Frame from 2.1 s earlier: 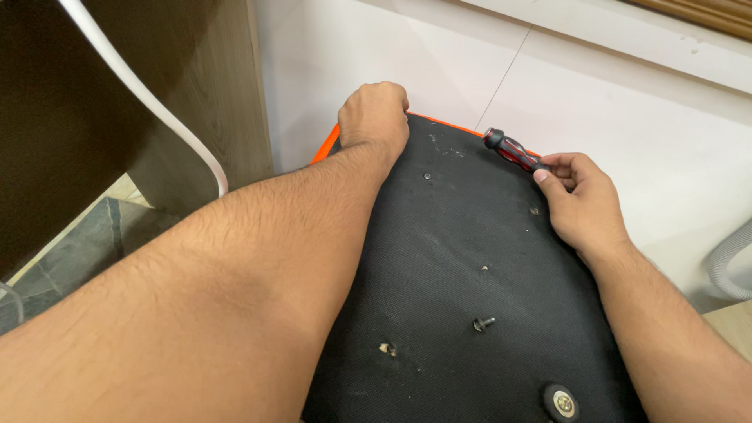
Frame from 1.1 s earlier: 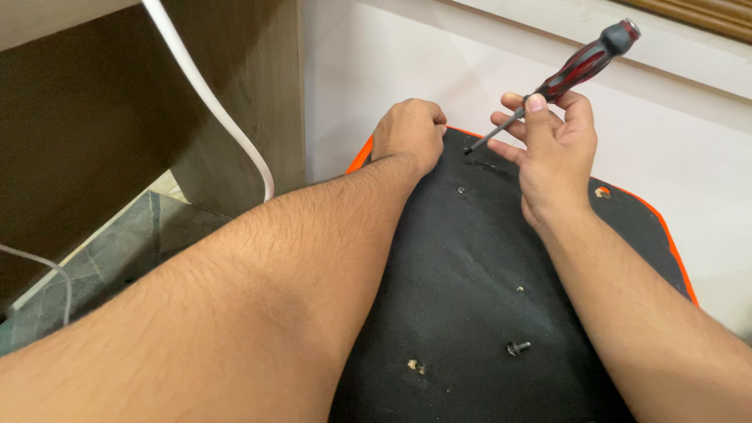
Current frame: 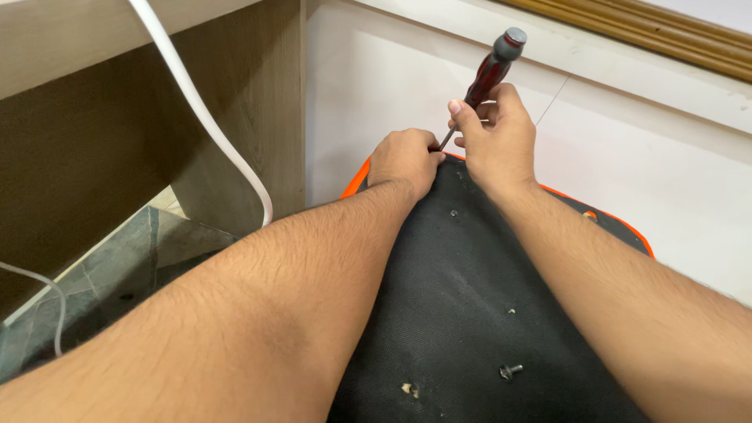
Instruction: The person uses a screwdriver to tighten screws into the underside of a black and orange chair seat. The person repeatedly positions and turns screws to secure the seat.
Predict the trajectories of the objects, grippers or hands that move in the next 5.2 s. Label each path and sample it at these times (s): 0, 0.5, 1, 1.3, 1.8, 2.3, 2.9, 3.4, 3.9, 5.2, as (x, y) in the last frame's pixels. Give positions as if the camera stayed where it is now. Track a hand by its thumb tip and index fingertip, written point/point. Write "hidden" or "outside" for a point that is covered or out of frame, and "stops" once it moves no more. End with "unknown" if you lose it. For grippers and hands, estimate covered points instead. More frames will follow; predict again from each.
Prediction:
red and black screwdriver: (479, 90) (480, 90) (466, 88) (477, 99) (524, 144) (542, 155) (531, 157) (528, 155) (525, 155) (509, 157)
right hand: (456, 104)/(472, 99) (457, 107)/(466, 110) (446, 121)/(453, 125) (455, 126)/(459, 127) (514, 156)/(504, 159) (539, 160)/(522, 168) (530, 164)/(512, 172) (526, 164)/(513, 171) (518, 165)/(511, 171) (511, 166)/(504, 170)

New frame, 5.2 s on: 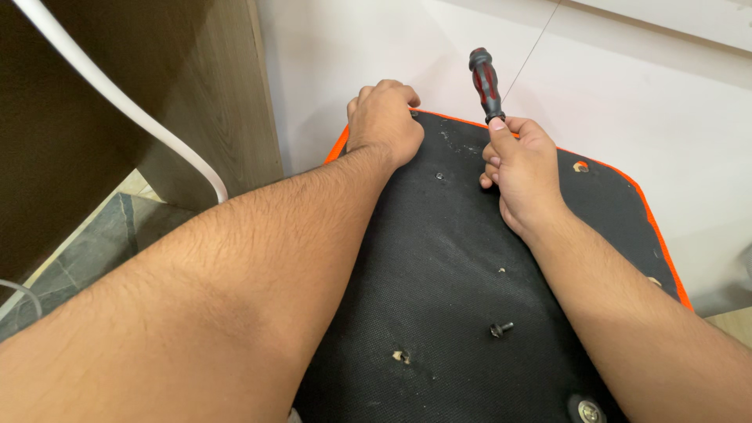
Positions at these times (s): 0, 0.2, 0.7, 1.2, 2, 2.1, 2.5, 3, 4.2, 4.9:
red and black screwdriver: (492, 109) (493, 109) (490, 111) (490, 111) (487, 112) (487, 111) (488, 112) (486, 111) (508, 97) (505, 92)
left hand: (407, 113)/(411, 105) (411, 117)/(407, 105) (416, 116)/(406, 107) (413, 115)/(410, 100) (404, 121)/(410, 102) (406, 122)/(409, 114) (407, 123)/(414, 107) (408, 128)/(417, 107) (428, 135)/(424, 114) (435, 138)/(414, 112)
right hand: (495, 119)/(488, 125) (494, 120)/(488, 125) (493, 121)/(486, 125) (493, 121)/(488, 126) (491, 121)/(486, 127) (492, 121)/(485, 127) (494, 121)/(486, 126) (493, 121)/(485, 125) (501, 121)/(503, 101) (490, 127)/(500, 108)

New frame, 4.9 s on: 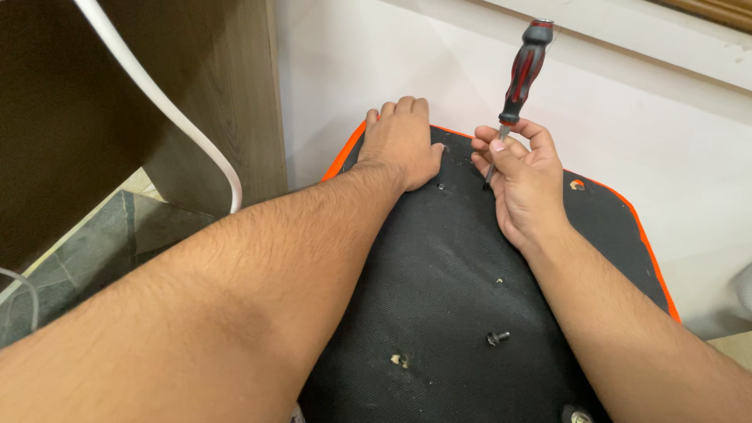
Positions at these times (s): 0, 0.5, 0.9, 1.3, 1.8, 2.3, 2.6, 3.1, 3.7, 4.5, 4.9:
red and black screwdriver: (512, 107) (523, 106) (536, 132) (545, 139) (546, 142) (539, 138) (539, 139) (539, 136) (542, 140) (548, 135) (504, 100)
left hand: (441, 148)/(422, 122) (442, 151)/(415, 126) (443, 151)/(420, 126) (440, 149)/(419, 130) (434, 144)/(422, 131) (428, 142)/(418, 130) (429, 143)/(413, 125) (425, 143)/(416, 132) (420, 133)/(420, 129) (420, 136)/(419, 129) (418, 143)/(409, 130)
right hand: (497, 140)/(506, 122) (498, 143)/(510, 115) (500, 137)/(505, 131) (508, 134)/(509, 130) (508, 141)/(509, 137) (504, 136)/(505, 130) (506, 134)/(504, 134) (504, 133)/(503, 133) (508, 136)/(506, 139) (507, 132)/(507, 133) (467, 109)/(473, 105)

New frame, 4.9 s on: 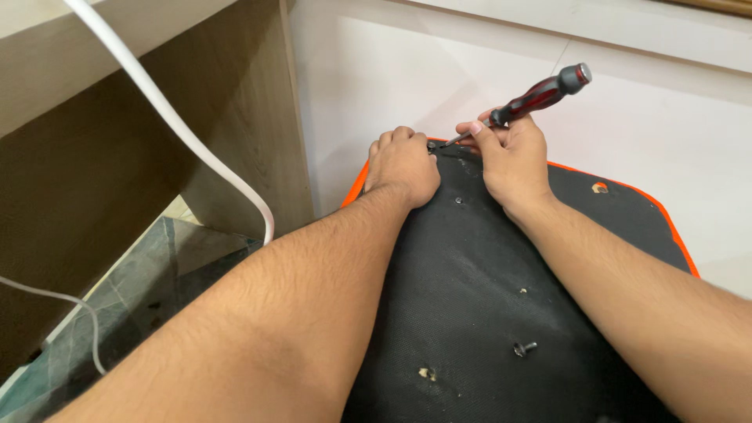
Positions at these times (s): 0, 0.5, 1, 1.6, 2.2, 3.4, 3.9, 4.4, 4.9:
red and black screwdriver: (513, 110) (490, 98) (485, 92) (477, 86) (459, 74) (465, 64) (449, 62) (470, 72) (473, 70)
left hand: (432, 158)/(422, 145) (433, 159)/(422, 145) (432, 159)/(422, 144) (433, 159)/(425, 149) (440, 154)/(431, 141) (439, 126)/(434, 129) (440, 123)/(433, 130) (444, 126)/(438, 127) (435, 135)/(435, 123)
right hand: (477, 122)/(483, 117) (463, 116)/(468, 112) (459, 115)/(463, 110) (451, 110)/(459, 104) (438, 104)/(449, 107) (469, 153)/(469, 149) (469, 156)/(469, 151) (469, 160)/(468, 153) (469, 165)/(467, 156)

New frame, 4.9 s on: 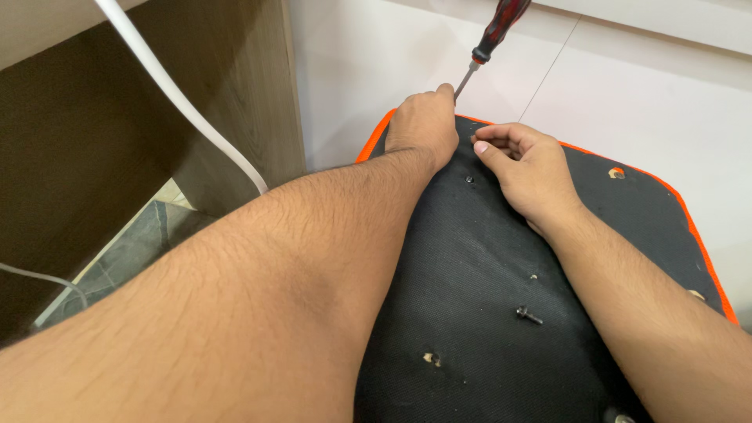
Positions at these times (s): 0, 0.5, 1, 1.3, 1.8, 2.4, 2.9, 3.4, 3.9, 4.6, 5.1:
red and black screwdriver: (484, 49) (480, 50) (469, 46) (501, 61) (488, 54) (502, 63) (504, 105) (561, 135) (562, 138) (558, 140) (555, 140)
left hand: (441, 118)/(442, 106) (449, 109)/(443, 107) (447, 108)/(444, 102) (453, 109)/(449, 111) (453, 109)/(447, 110) (459, 111)/(449, 116) (464, 115)/(459, 113) (496, 140)/(485, 129) (432, 134)/(432, 123) (440, 135)/(433, 122) (432, 135)/(431, 121)
right hand: (478, 148)/(475, 139) (478, 149)/(475, 139) (477, 151)/(474, 142) (476, 150)/(473, 141) (477, 151)/(474, 142) (477, 154)/(475, 145) (482, 148)/(477, 146) (584, 110)/(552, 123) (585, 116)/(553, 127) stops

